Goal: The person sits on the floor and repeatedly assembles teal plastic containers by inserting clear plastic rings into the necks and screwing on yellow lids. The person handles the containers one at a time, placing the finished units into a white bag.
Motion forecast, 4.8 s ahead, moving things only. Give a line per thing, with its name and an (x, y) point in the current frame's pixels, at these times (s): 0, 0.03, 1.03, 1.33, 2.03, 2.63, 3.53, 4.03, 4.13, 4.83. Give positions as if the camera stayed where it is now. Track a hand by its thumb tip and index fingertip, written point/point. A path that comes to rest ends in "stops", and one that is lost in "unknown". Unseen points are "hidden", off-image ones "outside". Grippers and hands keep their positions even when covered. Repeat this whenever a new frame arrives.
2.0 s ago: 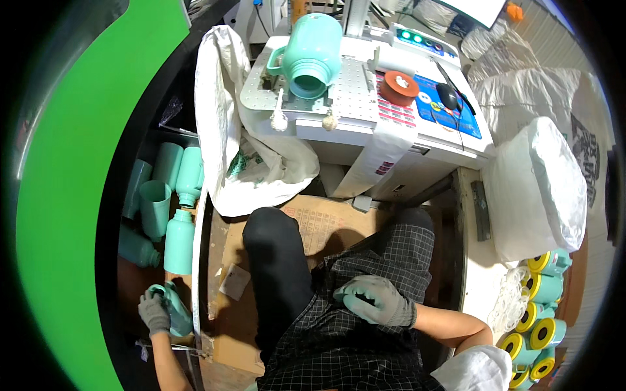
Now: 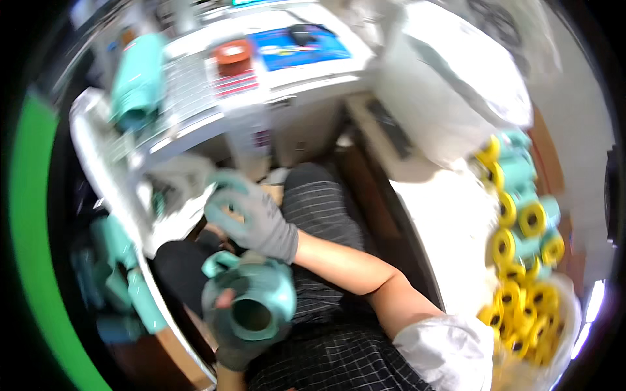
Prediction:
teal plastic jug with handle: (252, 298) (255, 289) (302, 259) (299, 259) (290, 260) (293, 255) (291, 255) (291, 255) (291, 255) (291, 262)
clear plastic ring: hidden hidden (313, 268) (307, 261) hidden hidden (295, 262) (295, 262) (295, 262) hidden
white strip of label backing paper: (248, 137) (248, 137) (248, 137) (248, 137) (248, 137) (248, 137) (267, 129) (262, 121) (260, 133) (260, 133)
red barcode sticker: hidden hidden hidden hidden hidden hidden (294, 155) (281, 164) (279, 167) (250, 260)
left hand: (284, 318)/(257, 266) (290, 307)/(259, 260) (314, 288)/(303, 278) (308, 290)/(306, 278) (299, 273)/(294, 255) (289, 260)/(286, 254) (263, 162)/(252, 145) (281, 156)/(276, 147) (269, 176)/(265, 170) (246, 267)/(245, 263)
right hand: (217, 221)/(216, 195) (244, 219)/(245, 201) (324, 269)/(319, 254) (322, 295)/(317, 277) (313, 294)/(311, 281) (308, 293)/(305, 276) (291, 157)/(284, 148) (295, 157)/(286, 144) (313, 161)/(304, 149) (345, 304)/(353, 248)

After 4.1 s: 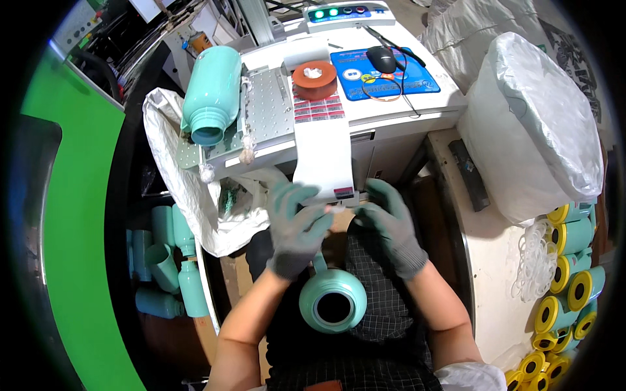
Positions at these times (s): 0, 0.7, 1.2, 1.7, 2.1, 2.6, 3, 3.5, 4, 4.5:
teal plastic jug with handle: (333, 299) (331, 306) (328, 310) (368, 170) (215, 95) (214, 88) (211, 94) stops
teal plastic jug with handle: (211, 93) (211, 93) (211, 93) (198, 94) (262, 320) (291, 322) (289, 304) (336, 309) (337, 309) (324, 314)
clear plastic ring: hidden hidden hidden hidden hidden hidden hidden (514, 241) (416, 246) hidden
red barcode sticker: (334, 209) (293, 295) (303, 295) (343, 112) hidden hidden hidden hidden hidden hidden
left hand: (323, 217)/(319, 212) (288, 302)/(288, 297) (277, 299)/(258, 297) (216, 139)/(225, 115) (276, 336)/(239, 309) (291, 328)/(273, 292) (271, 311)/(255, 269) (340, 315)/(340, 277) (340, 318)/(322, 274) (333, 328)/(326, 326)
right hand: (370, 206)/(362, 191) (374, 348)/(397, 294) (376, 347)/(399, 290) (443, 235)/(453, 177) (240, 150)/(237, 95) (218, 143)/(204, 117) (366, 240)/(376, 220) (509, 241)/(513, 239) (446, 259)/(430, 254) (330, 328)/(325, 316)

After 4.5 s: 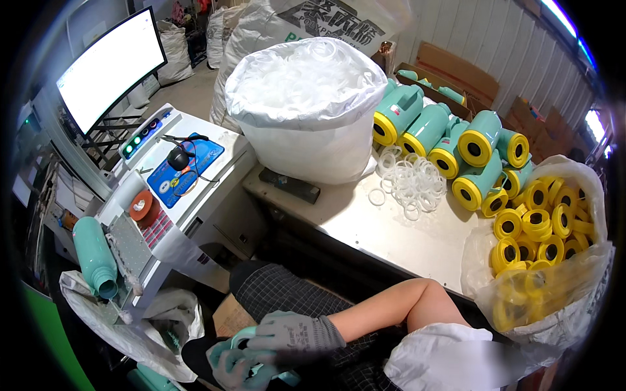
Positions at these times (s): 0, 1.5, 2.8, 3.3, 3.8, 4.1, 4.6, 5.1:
teal plastic jug with handle: (252, 356) (249, 349) (248, 324) (234, 331) (251, 333) (255, 337) (260, 340) (295, 339)
yellow screw lid: hidden hidden (505, 226) (315, 293) (307, 278) (285, 293) (299, 300) (355, 295)
clear plastic ring: hidden (379, 212) (391, 205) stops
left hand: (268, 361)/(256, 362) (271, 352)/(222, 332) (194, 341)/(203, 330) (197, 354)/(204, 341) (207, 365)/(210, 350) (227, 355)/(232, 341) (230, 351)/(239, 338) (223, 356)/(234, 352)
right hand: (269, 363)/(253, 356) (360, 230)/(367, 200) (497, 226)/(505, 214) (323, 288)/(325, 268) (313, 291)/(307, 270) (299, 321)/(286, 290) (314, 332)/(300, 303) (313, 253)/(278, 246)

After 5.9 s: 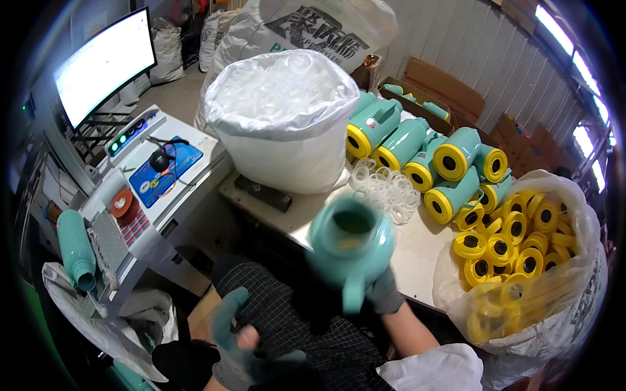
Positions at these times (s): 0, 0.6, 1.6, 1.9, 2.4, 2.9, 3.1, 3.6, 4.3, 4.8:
teal plastic jug with handle: outside outside (218, 341) (236, 355) (241, 356) (230, 376) (195, 370) (235, 358) (225, 345) (231, 343)
clear plastic ring: (350, 208) (350, 208) (350, 208) (350, 208) (350, 208) (351, 208) (351, 208) (351, 208) (215, 329) (228, 337)
left hand: (293, 351)/(253, 306) (193, 375)/(174, 376) (242, 377)/(211, 372) (301, 353)/(270, 316) (282, 356)/(254, 311) (260, 387)/(231, 359) (192, 372)/(159, 356) (244, 367)/(217, 334) (246, 353)/(226, 346) (226, 340)/(216, 334)
right hand: (370, 248)/(363, 238) (293, 260)/(279, 258) (241, 304)/(237, 285) (298, 349)/(284, 339) (301, 339)/(292, 338) (192, 320)/(179, 299) (252, 287)/(254, 277) (343, 220)/(345, 211) (239, 352)/(220, 338) (249, 360)/(239, 341)

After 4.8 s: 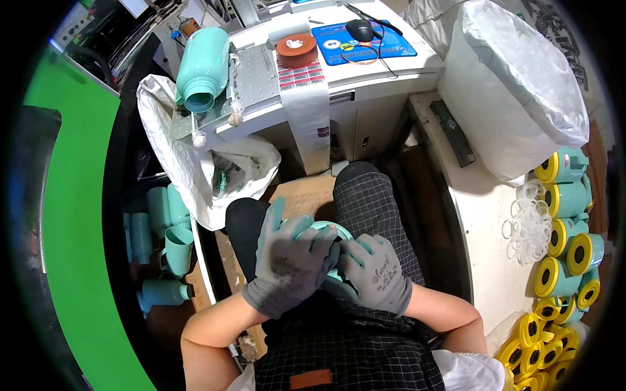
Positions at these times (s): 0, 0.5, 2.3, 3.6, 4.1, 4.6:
teal plastic jug with handle: (202, 68) (202, 68) (202, 68) (202, 68) (192, 74) (262, 275)
teal plastic jug with handle: (328, 254) (334, 261) (332, 255) (320, 259) (345, 115) (200, 62)
clear plastic ring: (338, 252) (342, 266) (351, 252) hidden hidden hidden
red barcode sticker: hidden hidden (328, 158) (291, 256) (324, 89) hidden
left hand: (331, 253)/(326, 240) (334, 247)/(335, 238) (322, 162)/(315, 156) (280, 265)/(275, 271) (207, 107)/(213, 85) (271, 278)/(236, 242)
right hand: (331, 284)/(340, 260) (344, 282)/(342, 269) (345, 157)/(342, 147) (376, 297)/(384, 259) (419, 190)/(437, 137) (226, 107)/(227, 56)

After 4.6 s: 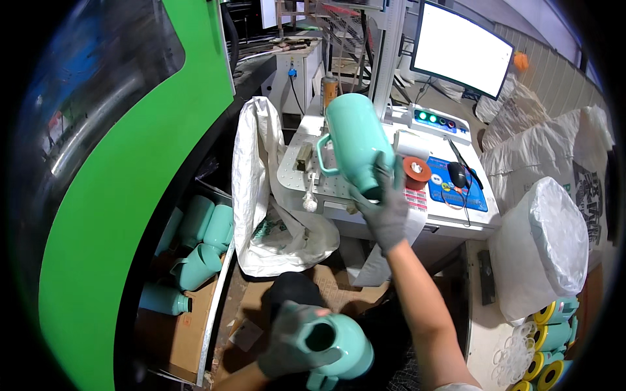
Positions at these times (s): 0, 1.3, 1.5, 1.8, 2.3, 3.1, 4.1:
teal plastic jug with handle: (339, 348) (345, 345) (347, 342) (347, 347) (337, 341) (354, 323) (387, 342)
teal plastic jug with handle: (360, 143) (334, 137) (341, 135) (360, 151) stops
yellow screw lid: hidden hidden hidden hidden hidden (424, 339) (453, 347)
red barcode sticker: hidden hidden hidden hidden hidden (368, 321) (407, 338)
left hand: (338, 351)/(325, 314) (354, 346)/(351, 309) (353, 346)/(348, 310) (326, 340)/(330, 297) (328, 322)/(335, 287) (294, 301)/(305, 303) (304, 301)/(316, 308)
right hand: (352, 192)/(382, 153) (331, 171)/(336, 136) (336, 177)/(340, 149) (352, 229)/(376, 195) outside (422, 344)/(435, 331) (438, 375)/(458, 343)

